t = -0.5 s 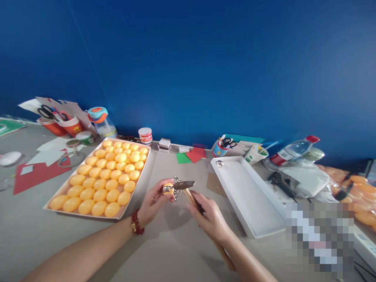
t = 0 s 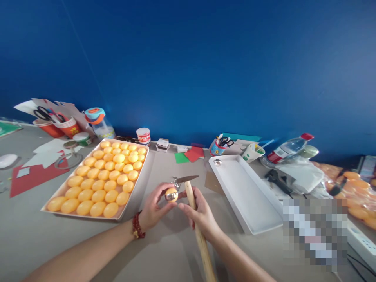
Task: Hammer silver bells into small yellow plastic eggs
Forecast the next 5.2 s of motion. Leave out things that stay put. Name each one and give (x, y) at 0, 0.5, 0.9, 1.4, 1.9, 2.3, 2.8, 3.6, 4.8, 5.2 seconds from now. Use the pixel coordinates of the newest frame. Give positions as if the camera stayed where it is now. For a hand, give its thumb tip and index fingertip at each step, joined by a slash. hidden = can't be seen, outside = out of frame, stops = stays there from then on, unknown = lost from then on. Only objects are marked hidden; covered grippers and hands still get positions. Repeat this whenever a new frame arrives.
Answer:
wooden-handled hammer: (197, 226) (193, 232) stops
yellow plastic egg with silver bells: (172, 195) (175, 203) (176, 202) (177, 201) (179, 203) (178, 203) (178, 199) (177, 196) (173, 203) (172, 202)
left hand: (174, 202)/(174, 187) (178, 213)/(180, 199) (176, 211)/(179, 196) (172, 207)/(178, 195) (172, 207)/(178, 197) (174, 210)/(178, 197) (175, 204)/(179, 192) (173, 201)/(177, 190) (173, 206)/(180, 200) (173, 207)/(178, 197)

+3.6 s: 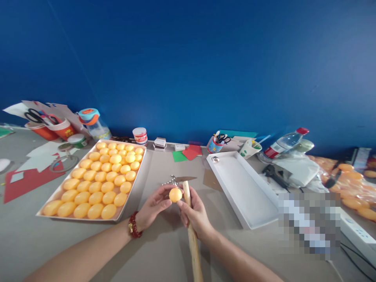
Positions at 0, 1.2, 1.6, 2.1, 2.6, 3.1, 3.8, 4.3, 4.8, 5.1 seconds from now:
wooden-handled hammer: (192, 226) (191, 227) (191, 227) (197, 221) (202, 224) (197, 225) (201, 227) (203, 221) (201, 215) (200, 215)
yellow plastic egg with silver bells: (175, 195) (172, 201) (170, 201) (165, 191) (164, 196) (163, 204) (162, 205) (165, 194) (164, 188) (164, 190)
left hand: (171, 200)/(175, 189) (170, 205)/(178, 199) (171, 206)/(176, 196) (168, 195)/(171, 187) (169, 200)/(170, 196) (167, 196)/(170, 195) (164, 194)/(168, 202) (167, 194)/(169, 187) (167, 191)/(167, 183) (167, 192)/(167, 183)
right hand: (178, 199)/(180, 189) (175, 206)/(177, 193) (177, 202)/(179, 191) (182, 196)/(180, 185) (188, 191)/(179, 189) (180, 199)/(175, 196) (182, 200)/(172, 202) (188, 196)/(178, 191) (186, 198)/(181, 189) (185, 200)/(179, 192)

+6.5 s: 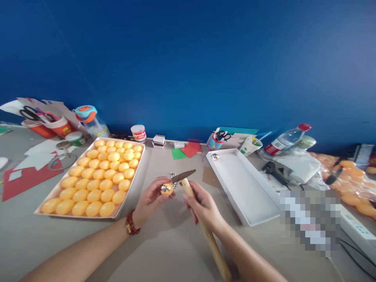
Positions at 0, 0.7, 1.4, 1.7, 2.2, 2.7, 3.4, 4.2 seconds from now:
wooden-handled hammer: (201, 219) (194, 227) (192, 226) (192, 226) (192, 226) (192, 226) (193, 225) (198, 220)
yellow plastic egg with silver bells: (167, 189) (174, 201) (173, 200) (173, 201) (173, 201) (172, 200) (175, 199) (163, 187)
left hand: (166, 195)/(170, 183) (174, 209)/(177, 196) (174, 210)/(176, 193) (174, 211)/(176, 194) (173, 211)/(176, 194) (173, 209)/(175, 193) (173, 207)/(178, 192) (166, 191)/(167, 182)
right hand: (185, 194)/(182, 187) (176, 202)/(178, 194) (176, 199)/(177, 194) (176, 200)/(176, 195) (176, 204)/(176, 195) (179, 198)/(177, 195) (178, 197)/(178, 192) (182, 202)/(179, 194)

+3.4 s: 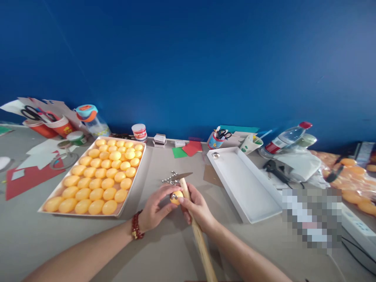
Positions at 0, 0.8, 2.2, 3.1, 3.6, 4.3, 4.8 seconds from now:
wooden-handled hammer: (194, 222) (199, 218) (196, 219) (189, 217) (188, 217) (189, 217) (193, 215)
yellow plastic egg with silver bells: (176, 197) (164, 186) (175, 194) (172, 194) (174, 193) (172, 189) (159, 185)
left hand: (175, 205)/(180, 190) (167, 189)/(168, 180) (173, 200)/(184, 187) (172, 199)/(176, 186) (173, 200)/(176, 186) (169, 195)/(174, 184) (155, 173)/(163, 176)
right hand: (179, 196)/(180, 191) (184, 200)/(180, 192) (182, 186)/(177, 184) (178, 188)/(175, 183) (174, 196)/(177, 183) (175, 194)/(177, 181) (186, 181)/(185, 176)

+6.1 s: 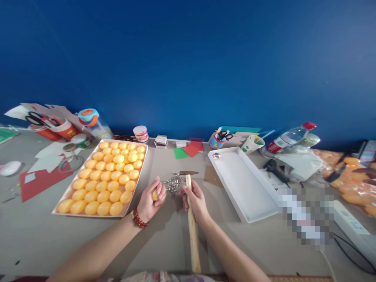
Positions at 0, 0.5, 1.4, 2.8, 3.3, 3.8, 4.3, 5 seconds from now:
yellow plastic egg with silver bells: (156, 194) (163, 188) (158, 194) (169, 188) (168, 190) (169, 195) (172, 201) (174, 194)
left hand: (160, 178)/(157, 193) (163, 180)/(165, 181) (161, 179)/(161, 192) (168, 183)/(174, 183) (164, 181)/(174, 187) (167, 193)/(176, 191) (174, 206)/(179, 195) (177, 203)/(176, 188)
right hand: (185, 185)/(184, 180) (185, 184)/(183, 180) (185, 185)/(184, 181) (184, 185)/(183, 181) (185, 185)/(183, 182) (184, 185)/(184, 181) (185, 185)/(184, 181) (180, 193)/(176, 187)

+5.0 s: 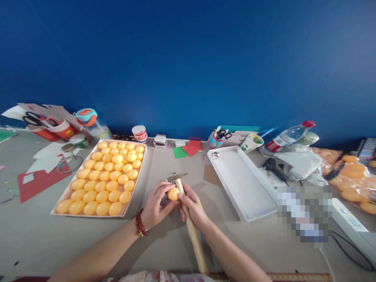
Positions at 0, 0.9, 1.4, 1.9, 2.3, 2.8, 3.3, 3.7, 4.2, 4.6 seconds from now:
left hand: (176, 203)/(175, 188) (176, 205)/(177, 189) (172, 204)/(176, 192) (171, 202)/(176, 192) (171, 200)/(176, 193) (170, 198)/(177, 189) (170, 199)/(178, 191) (172, 199)/(176, 190) (171, 196)/(176, 189) (172, 201)/(176, 190)
right hand: (179, 192)/(175, 187) (178, 195)/(174, 187) (180, 196)/(174, 189) (177, 200)/(173, 189) (179, 199)/(173, 189) (182, 196)/(176, 187) (183, 197)/(175, 186) (183, 192)/(174, 187) (182, 190)/(173, 189) (177, 196)/(176, 182)

